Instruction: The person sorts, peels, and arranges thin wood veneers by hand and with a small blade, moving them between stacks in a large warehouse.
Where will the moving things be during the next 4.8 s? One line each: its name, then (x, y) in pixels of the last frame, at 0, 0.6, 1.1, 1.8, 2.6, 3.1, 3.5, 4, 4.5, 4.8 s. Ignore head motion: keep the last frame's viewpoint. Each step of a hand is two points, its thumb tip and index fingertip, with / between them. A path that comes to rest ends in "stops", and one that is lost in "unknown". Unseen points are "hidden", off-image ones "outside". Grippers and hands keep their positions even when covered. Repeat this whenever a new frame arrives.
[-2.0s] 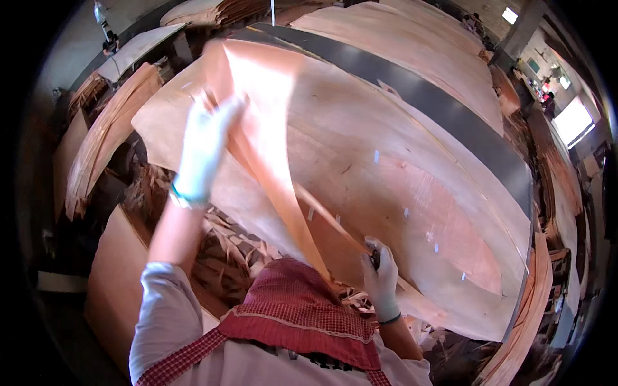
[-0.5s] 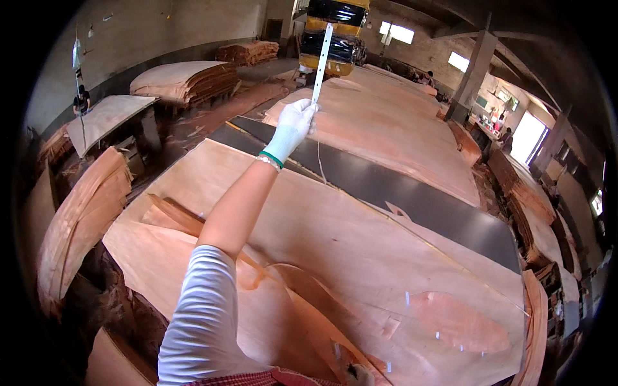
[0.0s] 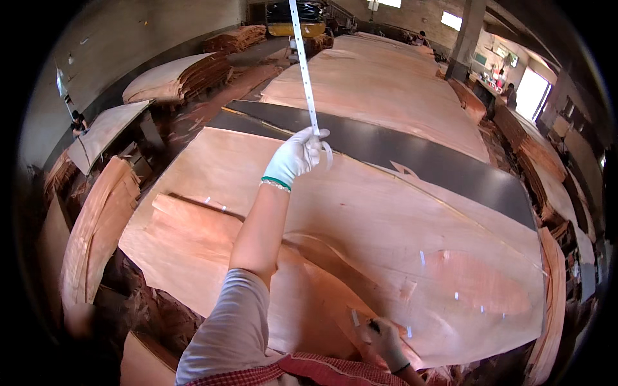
white tape strip: (323, 147) (337, 203) (378, 249) (514, 355) (525, 333) (527, 316) (527, 313) (533, 304) (487, 286) (486, 275)
small black knife: (374, 326) (359, 321) (413, 251) (514, 354) (519, 349) (521, 331) (522, 328) (533, 313) (485, 295) (487, 287)
left hand: (309, 126)/(322, 133) (315, 161)/(341, 171) (368, 182)/(399, 210) (525, 323)/(528, 303) (524, 324)/(523, 324) (529, 306)/(528, 305) (525, 310)/(528, 304) (529, 305)/(528, 307) (484, 273)/(481, 274) (484, 263)/(483, 256)
right hand: (367, 330)/(370, 328) (353, 321)/(356, 317) (404, 243)/(399, 234) (512, 353)/(508, 352) (519, 344)/(514, 347) (519, 328)/(516, 331) (521, 324)/(518, 327) (530, 311)/(529, 313) (483, 295)/(482, 297) (484, 283)/(482, 287)

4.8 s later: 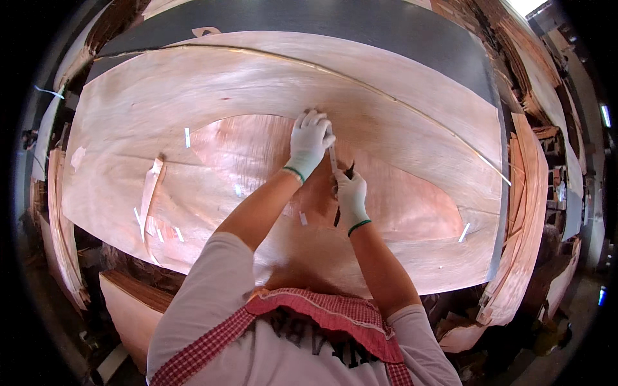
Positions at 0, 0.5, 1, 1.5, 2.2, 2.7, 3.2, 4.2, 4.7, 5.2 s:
long torn veneer offcut: (60, 218) (60, 218) (60, 218) (60, 218) (229, 306) (241, 321) (213, 329) (147, 312) (94, 307) (97, 322)
white tape strip: (332, 156) (386, 171) (421, 180) (421, 180) hidden hidden hidden hidden hidden hidden
small black knife: (348, 176) (395, 177) (438, 202) (382, 228) (276, 302) (249, 320) (185, 330) (168, 286) (124, 286) (105, 285)
left hand: (331, 133)/(326, 120) (374, 181)/(383, 164) (382, 125)/(381, 112) (165, 283)/(165, 284) (251, 280)/(258, 274) (218, 319)/(212, 314) (212, 336)/(215, 330) (115, 360)/(111, 352) unknown
right hand: (338, 169)/(337, 175) (391, 174)/(395, 175) (429, 199)/(432, 202) (378, 203)/(376, 210) (275, 310)/(275, 300) (245, 326)/(249, 323) (185, 334)/(185, 330) (171, 293)/(171, 279) (114, 297)/(119, 295) (107, 293)/(110, 288)

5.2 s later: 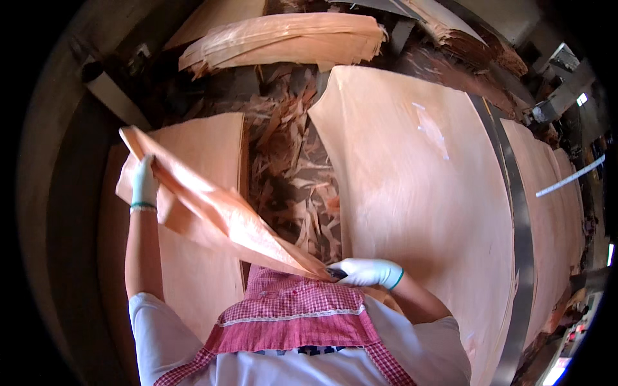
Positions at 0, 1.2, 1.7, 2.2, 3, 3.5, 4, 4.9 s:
long torn veneer offcut: (227, 217) (348, 85) (357, 100) (337, 29) (334, 30) (361, 37) hidden hidden
small black knife: (336, 273) hidden (366, 87) (344, 83) hidden hidden hidden (406, 54)
long bamboo stick: (501, 266) (501, 266) (501, 266) (501, 266) (501, 266) (501, 266) (501, 266) (505, 149)
left hand: (150, 154)/(152, 155) (347, 65)/(347, 64) (385, 71)/(384, 73) outside/(310, 2) (337, 18)/(342, 12) (361, 17)/(368, 12) (455, 78)/(461, 80) (475, 102)/(478, 106)
right hand: (332, 286)/(326, 272) (362, 70)/(366, 79) (363, 84)/(367, 89) (342, 81)/(343, 85) (334, 65)/(337, 72) (353, 64)/(354, 72) (350, 68)/(344, 76) (409, 54)/(409, 60)

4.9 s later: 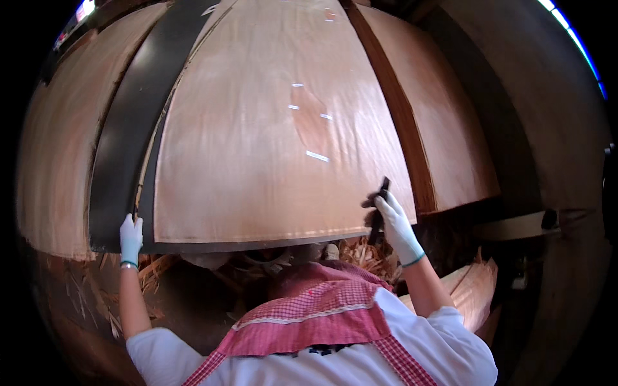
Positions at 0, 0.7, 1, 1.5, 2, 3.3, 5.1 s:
large patched veneer sheet: (280, 72) (280, 72) (280, 72) (289, 117) (278, 111) (321, 88) (476, 102)
small black knife: (380, 205) (404, 209) hidden hidden hidden (371, 186) (506, 177)
long bamboo stick: (174, 87) (326, 105) (323, 131) (304, 151) (290, 136) (304, 245) (478, 222)
left hand: (139, 220)/(133, 215) (303, 276)/(302, 279) (307, 276)/(305, 279) (300, 276)/(299, 278) (307, 275)/(303, 279) (312, 277)/(311, 276) (423, 231)/(422, 235)
right hand: (379, 197)/(370, 196) (401, 193)/(396, 202) (386, 216)/(388, 216) (389, 218)/(387, 215) (389, 219)/(385, 215) (358, 187)/(358, 190) (502, 173)/(496, 173)

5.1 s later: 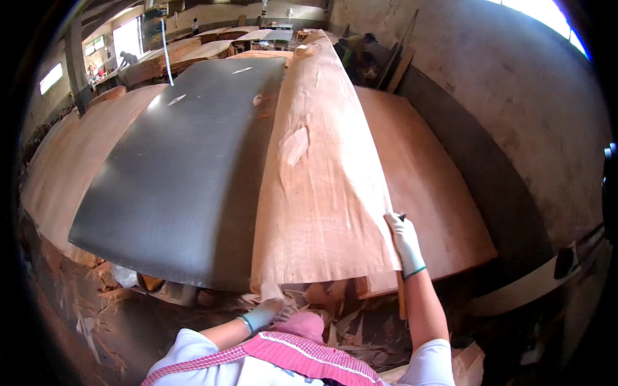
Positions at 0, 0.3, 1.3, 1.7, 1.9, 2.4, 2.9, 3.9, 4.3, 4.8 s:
large patched veneer sheet: (319, 130) (349, 140) (426, 184) (425, 194) (431, 196) (428, 205) (418, 210) (405, 231) (418, 255) (412, 244)
small black knife: (402, 218) (451, 215) (483, 237) (480, 239) (488, 248) (487, 251) (481, 249) (472, 262) (469, 267) hidden
long bamboo stick: (401, 294) (457, 281) (483, 273) (484, 269) hidden hidden hidden (482, 289) stops
left hand: (287, 302)/(291, 307) (288, 301)/(288, 298) (333, 260)/(327, 258) (350, 265)/(344, 263) (359, 271)/(352, 269) (362, 282)/(356, 280) (368, 287)/(364, 287) (364, 300)/(365, 303) (359, 304)/(357, 306) (402, 297)/(398, 293)
right hand: (388, 213)/(383, 218) (442, 212)/(437, 219) (477, 236)/(476, 241) (476, 239)/(475, 242) (484, 245)/(484, 248) (484, 249)/(484, 250) (479, 247)/(480, 248) (470, 262)/(470, 262) (467, 266)/(469, 267) (468, 279)/(472, 277)

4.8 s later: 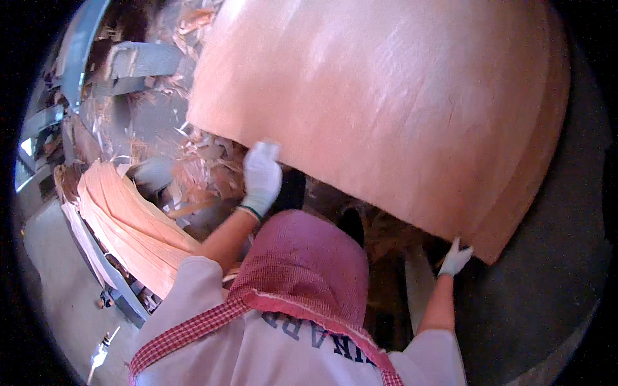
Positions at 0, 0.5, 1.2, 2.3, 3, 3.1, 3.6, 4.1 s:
large patched veneer sheet: (386, 63) outside stops
small black knife: hidden hidden hidden hidden hidden hidden (109, 129) (63, 101)
long bamboo stick: (456, 270) (467, 270) (544, 206) (242, 26) (150, 1) (119, 27) (94, 114) (62, 100)
left hand: (267, 156)/(268, 143) (287, 161)/(289, 137) (288, 150)/(287, 134) (181, 213)/(180, 219) (184, 248)/(187, 254) (189, 251)/(192, 256) (112, 237)/(112, 232) (61, 252)/(59, 232)
right hand: (460, 239)/(471, 243) (458, 277)/(459, 283) (492, 275)/(488, 282) (206, 126)/(216, 125) (145, 158)/(154, 157) (128, 148)/(136, 150) (105, 128)/(109, 132) (55, 84)/(57, 85)

